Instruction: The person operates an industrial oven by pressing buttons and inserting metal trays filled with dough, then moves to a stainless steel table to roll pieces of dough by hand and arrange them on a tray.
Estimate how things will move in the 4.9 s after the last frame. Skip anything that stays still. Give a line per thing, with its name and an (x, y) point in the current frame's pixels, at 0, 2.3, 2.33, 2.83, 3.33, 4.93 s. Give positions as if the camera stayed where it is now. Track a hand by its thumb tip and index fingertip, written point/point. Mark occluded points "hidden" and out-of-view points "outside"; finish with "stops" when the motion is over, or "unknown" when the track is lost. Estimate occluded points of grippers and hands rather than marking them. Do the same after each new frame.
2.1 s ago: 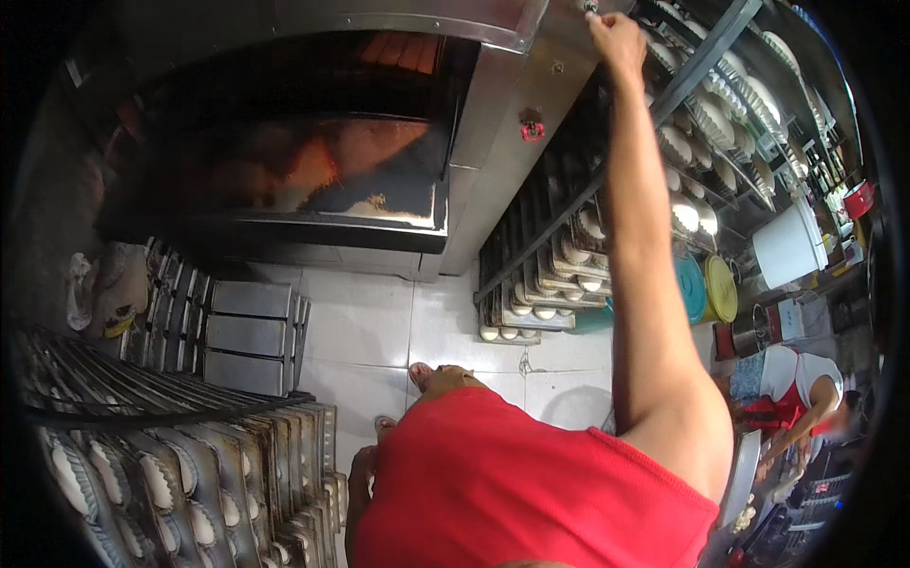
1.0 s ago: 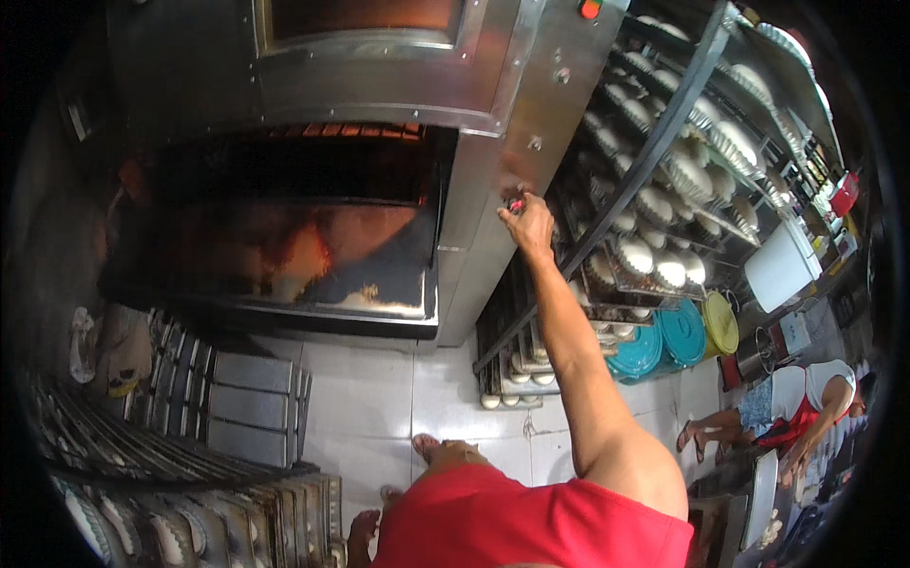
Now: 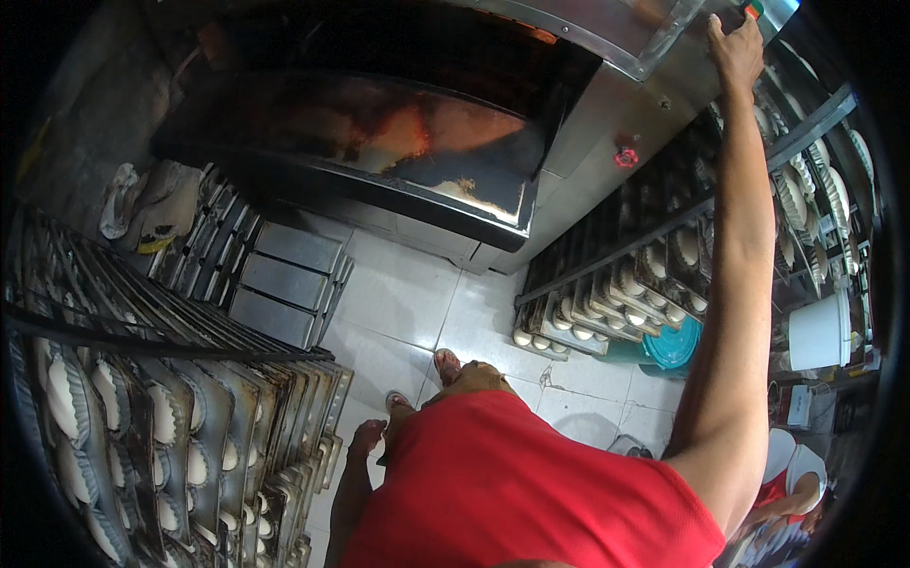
left hand: (383, 420)/(383, 433) (442, 405)/(441, 395) (444, 406)/(444, 394) (449, 408)/(446, 393) (427, 412)/(430, 401) (429, 412)/(433, 406)

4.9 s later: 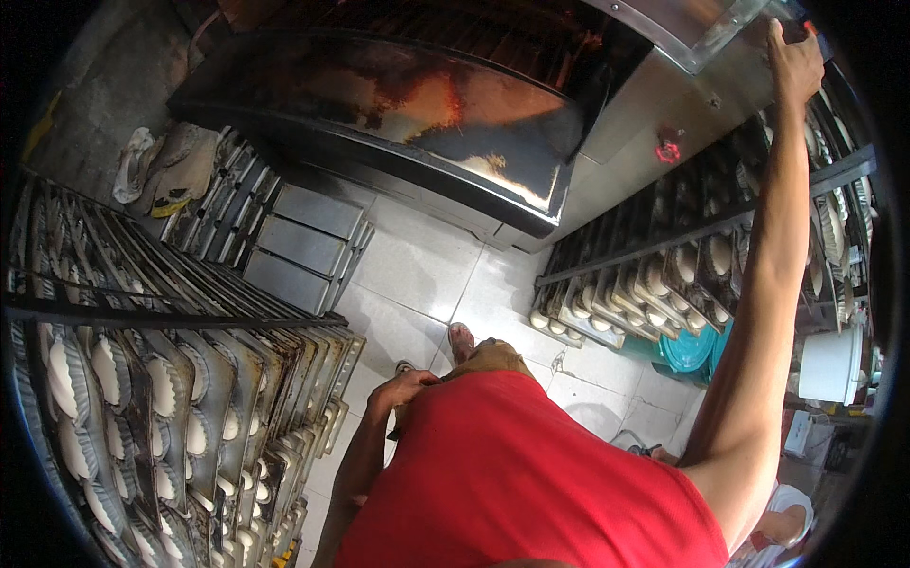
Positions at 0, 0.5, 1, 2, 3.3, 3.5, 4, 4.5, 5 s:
three-section lidded metal loaf pan: (303, 246) (303, 246) (303, 246) (299, 245) (432, 349) (432, 381) (421, 345) (415, 133) (429, 39)
left hand: (436, 391)/(441, 384) (456, 368)/(449, 365) (363, 266)/(350, 278) (275, 219)/(268, 218) (414, 245)/(392, 252) (414, 247)/(386, 256) (351, 135)/(321, 157) (303, 40)/(279, 67) (352, 3)/(343, 19)

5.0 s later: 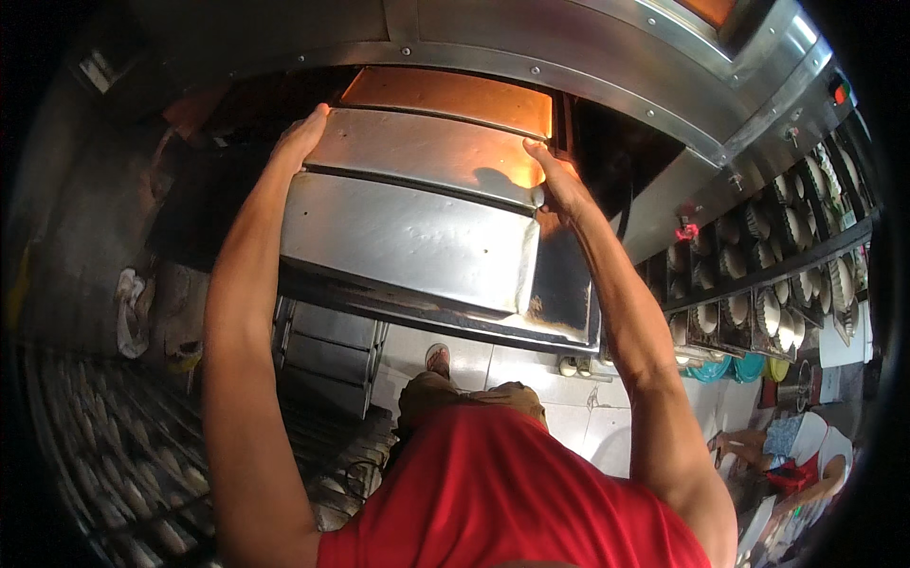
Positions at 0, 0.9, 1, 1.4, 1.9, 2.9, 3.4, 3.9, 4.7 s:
three-section lidded metal loaf pan: (424, 152) (430, 112) (427, 103) (444, 100) (458, 107) (459, 72) stops
left hand: (320, 107)/(313, 122) (276, 172)/(310, 179) (285, 158)/(314, 165) (336, 88)/(343, 96) (358, 67)/(372, 74) (388, 362)/(386, 368) (340, 365)/(341, 373) (302, 364)/(302, 372) (287, 368)/(288, 376)
right hand: (528, 143)/(528, 169) (544, 189)/(532, 214) (542, 167)/(530, 192) (552, 108)/(544, 117) (545, 99)/(547, 111) (414, 384)/(416, 385) (386, 357)/(396, 365) (382, 340)/(380, 356) (387, 333)/(383, 348)

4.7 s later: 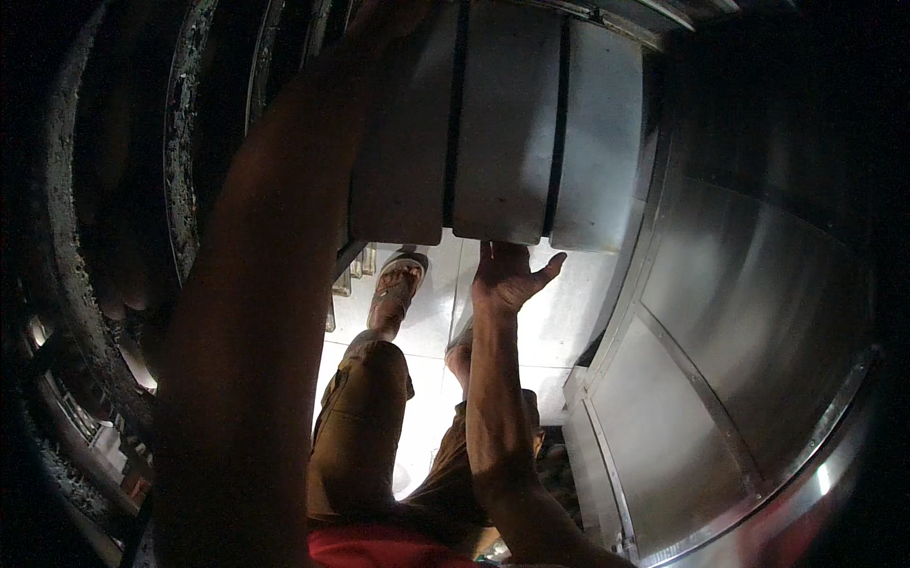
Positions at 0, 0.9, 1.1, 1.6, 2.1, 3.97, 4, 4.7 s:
three-section lidded metal loaf pan: (505, 125) (502, 140) (512, 162) (544, 398) outside hidden hidden hidden
left hand: (435, 0)/(414, 5) (514, 18)/(492, 18) (525, 25)/(503, 24) (599, 136)/(573, 125) (598, 442)/(557, 399) unknown
right hand: (568, 258)/(521, 217) (567, 245)/(542, 235) (565, 262)/(549, 246) (565, 415)/(547, 373) (471, 550)/(472, 508) unknown

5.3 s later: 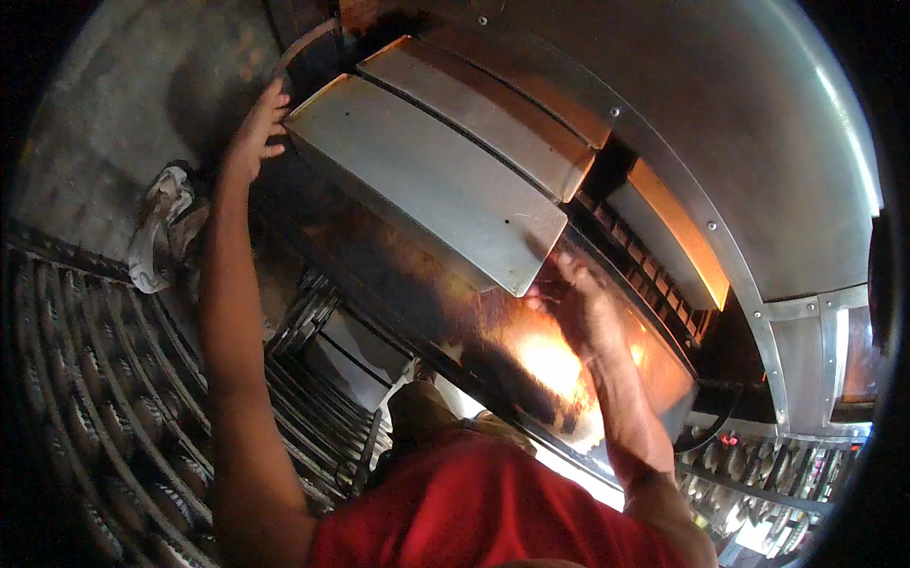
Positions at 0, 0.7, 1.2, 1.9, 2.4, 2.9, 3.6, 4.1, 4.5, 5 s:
three-section lidded metal loaf pan: (481, 116) (490, 117) (493, 98) (516, 92) (520, 91) (511, 97) (684, 254) (684, 254) hidden hidden
left hand: (280, 82)/(284, 96) (289, 103)/(300, 103) (347, 55)/(345, 55) (400, 28)/(404, 30) (410, 29)/(412, 30) (419, 44)/(419, 46) unknown
right hand: (566, 250)/(538, 254) (562, 256)/(537, 244) (599, 170)/(568, 167) (608, 119)/(595, 117) (612, 113)/(595, 119) (538, 209)/(574, 189) (778, 467)/(801, 450) unknown

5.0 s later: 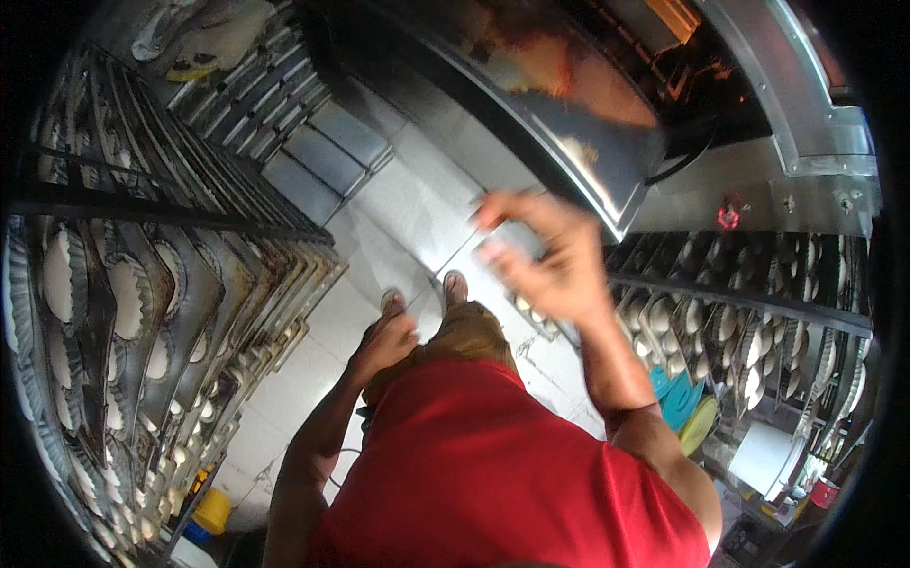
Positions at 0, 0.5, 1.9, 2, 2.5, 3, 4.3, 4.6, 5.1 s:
three-section lidded metal loaf pan: (326, 160) (326, 160) (360, 191) (359, 190) (384, 198) (394, 211) stops
left hand: (419, 335)/(414, 326) (396, 324)/(389, 320) (362, 212)/(344, 205) (363, 212)/(346, 203) (414, 243)/(407, 239) (438, 264)/(434, 265) (401, 339)/(394, 337) (396, 342)/(389, 337) (383, 347)/(375, 346)
right hand: (480, 255)/(485, 216) (419, 275)/(425, 256) (382, 190)/(375, 177) (383, 197)/(378, 179) (429, 223)/(432, 210) (463, 252)/(455, 238) (476, 359)/(485, 353) (518, 320)/(526, 275) (614, 246)/(622, 240)

